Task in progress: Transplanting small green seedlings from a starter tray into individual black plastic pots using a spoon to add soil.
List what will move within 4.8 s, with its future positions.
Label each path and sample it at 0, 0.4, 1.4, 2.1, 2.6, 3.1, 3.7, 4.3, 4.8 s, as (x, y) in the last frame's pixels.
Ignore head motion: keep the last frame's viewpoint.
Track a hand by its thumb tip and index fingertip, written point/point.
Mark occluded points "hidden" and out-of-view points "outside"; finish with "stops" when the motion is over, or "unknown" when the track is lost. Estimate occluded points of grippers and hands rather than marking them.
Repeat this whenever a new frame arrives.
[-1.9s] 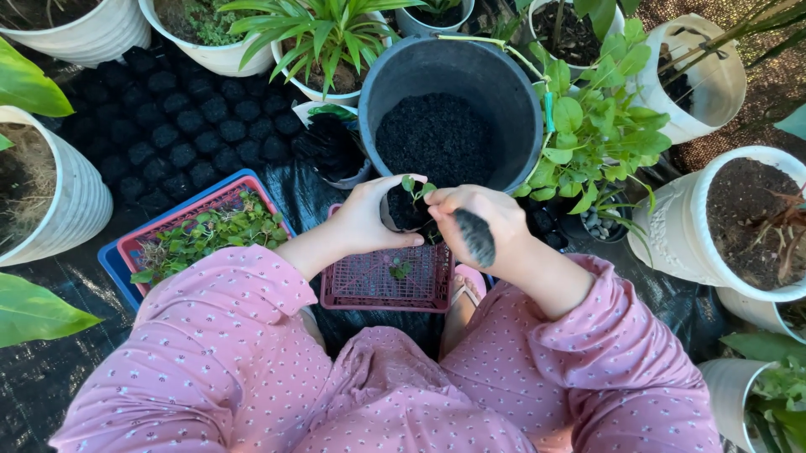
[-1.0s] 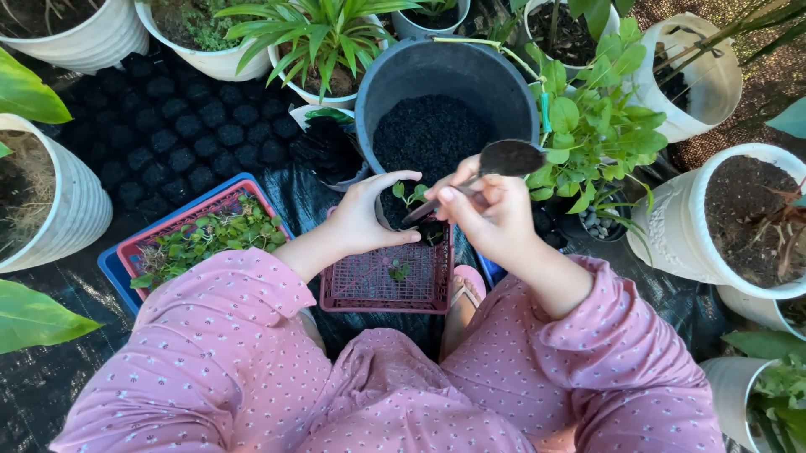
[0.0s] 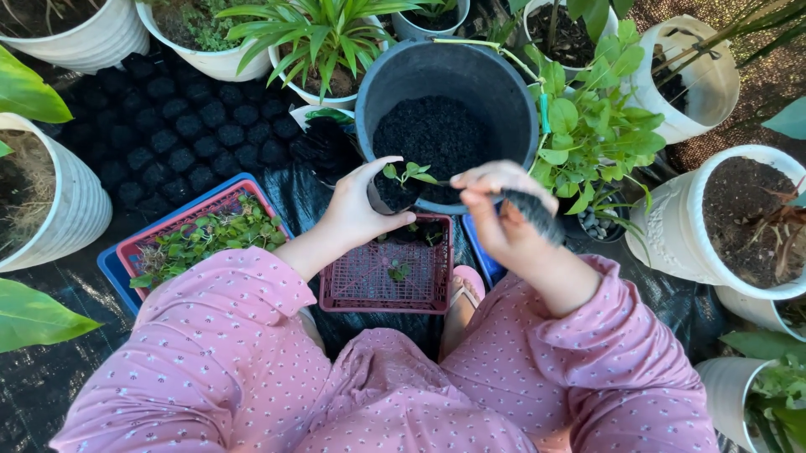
small black pot with seedling: (394, 190) (407, 213) (405, 215) (404, 216) (404, 217) (413, 222) (400, 213) (401, 215) (405, 217)
metal spoon: (504, 201) (433, 183) (419, 242) (418, 240) (447, 207) (513, 184) (464, 242) (474, 219) (481, 208)
left hand: (414, 224)/(403, 161) (418, 243)/(416, 184) (423, 248)/(425, 188) stops
right hand: (461, 183)/(468, 188) (434, 191)/(432, 198) (419, 217)/(425, 219) (416, 223)/(418, 222) (429, 205)/(423, 198) (488, 193)/(461, 199) (419, 239)/(418, 237) (439, 221)/(426, 229) (440, 208)/(430, 223)

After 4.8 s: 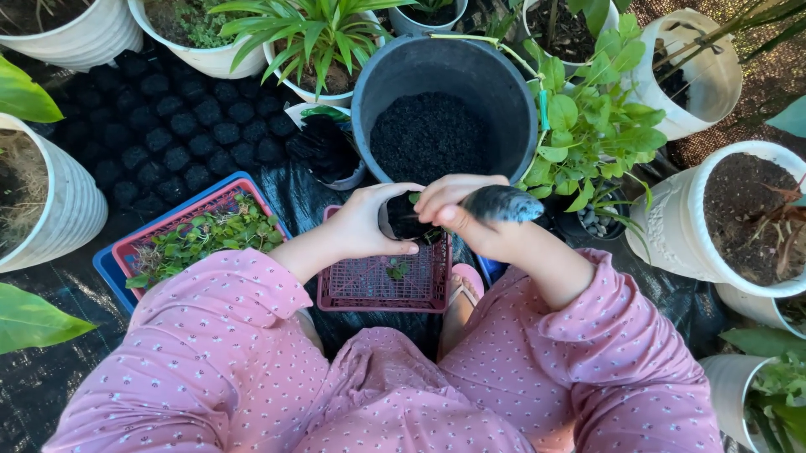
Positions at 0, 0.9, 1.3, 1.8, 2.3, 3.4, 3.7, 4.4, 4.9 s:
small black pot with seedling: (403, 216) (401, 207) (398, 200) (391, 195) (386, 188) stops
metal spoon: (479, 208) (464, 170) (477, 169) (442, 229) (416, 240) (450, 231) (457, 213) (456, 216) (477, 198)
left hand: (418, 251)/(425, 185) (417, 236)/(420, 175) (415, 231)/(416, 169) (413, 223)/(410, 163) (409, 218)/(401, 158) (412, 213)/(398, 149) stops
right hand: (437, 209)/(427, 223) (438, 167)/(422, 181) (455, 164)/(435, 164) (410, 233)/(406, 222) (413, 255)/(390, 230) (420, 208)/(408, 204) (421, 203)/(411, 190) (419, 203)/(409, 190) (431, 190)/(426, 182)

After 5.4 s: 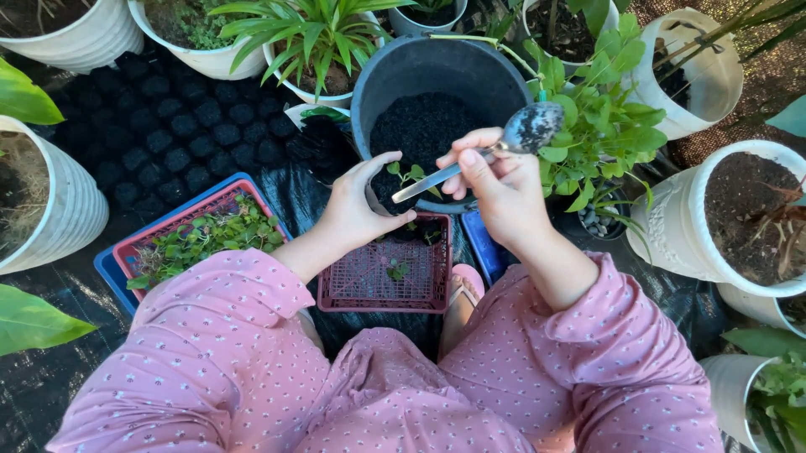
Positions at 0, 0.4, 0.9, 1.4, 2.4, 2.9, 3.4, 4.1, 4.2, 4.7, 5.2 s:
small black pot with seedling: (392, 190) (388, 187) (389, 188) (394, 195) (375, 177) (356, 174) (360, 175) (365, 177) (368, 177) (375, 172) (393, 177)
metal spoon: (476, 156) (469, 155) (492, 140) (470, 145) (525, 132) (446, 137) (446, 157) (445, 185) (446, 187) (479, 152) (466, 172)
left hand: (414, 221)/(402, 155) (410, 213)/(399, 149) (407, 216)/(396, 151) (416, 221)/(405, 158) (403, 206)/(378, 152) (389, 202)/(364, 149) (392, 202)/(367, 148) (392, 200)/(374, 149) (397, 203)/(377, 151) (400, 199)/(374, 152) (412, 199)/(389, 152)
right hand: (464, 150)/(455, 147) (452, 151)/(445, 146) (471, 145)/(481, 148) (438, 147)/(448, 155) (485, 138)/(491, 145) (451, 142)/(451, 136) (448, 160)/(446, 165) (452, 180)/(454, 179) (452, 184)/(452, 184) (492, 158)/(493, 154) (493, 171)/(495, 177)

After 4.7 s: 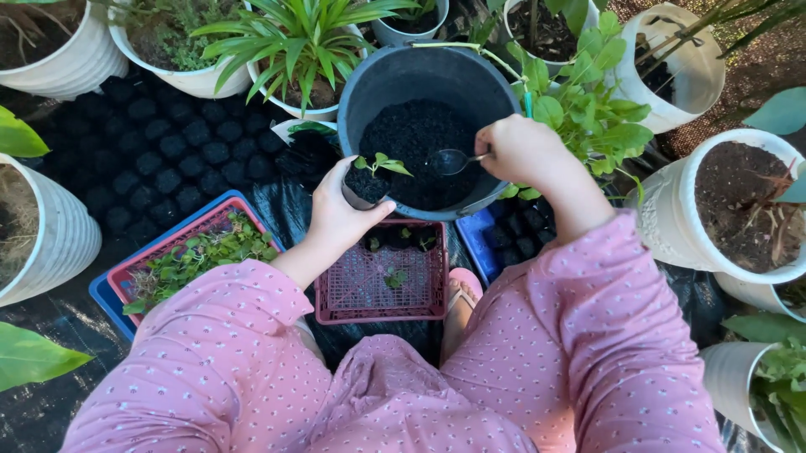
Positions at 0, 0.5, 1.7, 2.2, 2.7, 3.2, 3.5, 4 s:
small black pot with seedling: (366, 184) (385, 188) (396, 179) (387, 172) (376, 168) (373, 170) (375, 174) (371, 166)
metal spoon: (469, 159) (456, 181) (461, 147) (481, 135) (498, 124) (502, 107) (509, 117) (454, 152)
left hand: (392, 209)/(364, 164) (405, 208)/(379, 163) (415, 197)/(387, 155) (417, 193)/(383, 142) (408, 189)/(371, 141) (402, 192)/(365, 145) (404, 198)/(373, 150) (386, 179)/(355, 140)
right hand: (482, 163)/(483, 160) (482, 179)/(485, 185) (487, 167)/(483, 170) (471, 178)/(467, 188) (496, 137)/(487, 119) (488, 105)/(478, 112) (505, 93)/(486, 117) (442, 153)/(421, 147)

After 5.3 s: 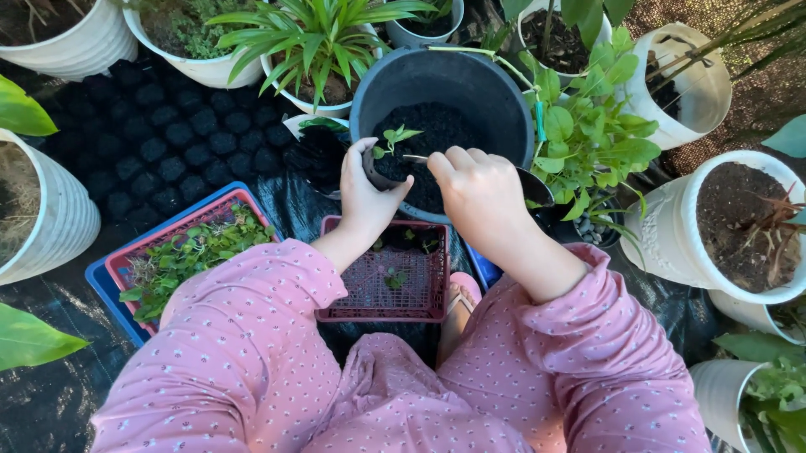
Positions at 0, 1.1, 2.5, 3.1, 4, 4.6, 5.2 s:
small black pot with seedling: (388, 167) (398, 172) (408, 199) (412, 203) (409, 195) (406, 181) (410, 176)
metal spoon: (479, 174) (494, 182) (509, 158) (489, 167) (496, 183) (510, 183) (509, 193)
left hand: (410, 180)/(374, 139) (416, 183)/(383, 141) (423, 225)/(418, 174) (420, 228)/(421, 178) (428, 217)/(421, 167) (422, 191)/(402, 144) (425, 190)/(399, 146)
right hand: (446, 170)/(443, 172) (443, 173)/(436, 170) (469, 180)/(470, 188) (453, 199)/(454, 198) (446, 199)/(444, 200) (471, 188)/(464, 179) (467, 186)/(460, 174)

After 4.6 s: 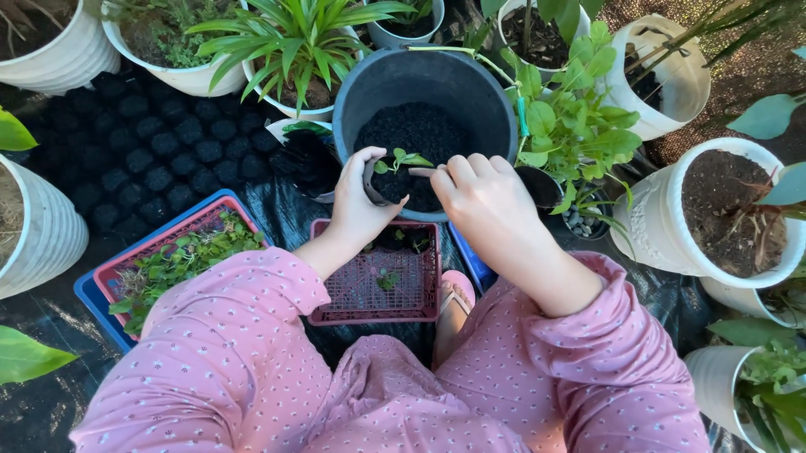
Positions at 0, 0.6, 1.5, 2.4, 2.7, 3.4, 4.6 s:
small black pot with seedling: (388, 182) (392, 177) (372, 192) (330, 229) (330, 244) (336, 249) (344, 243)
metal spoon: (489, 180) (488, 189) (424, 178) hidden hidden hidden hidden
left hand: (405, 192)/(383, 146) (407, 191)/(379, 148) (399, 209)/(379, 157) (353, 243)/(325, 198) (355, 253)/(321, 225) (357, 250)/(327, 242) (359, 252)/(329, 238)
right hand: (451, 187)/(443, 178) (447, 185)/(439, 173) (425, 179)/(426, 181) (454, 212)/(444, 185) (490, 238)/(476, 205) (506, 259)/(485, 220) (498, 244)/(479, 207)

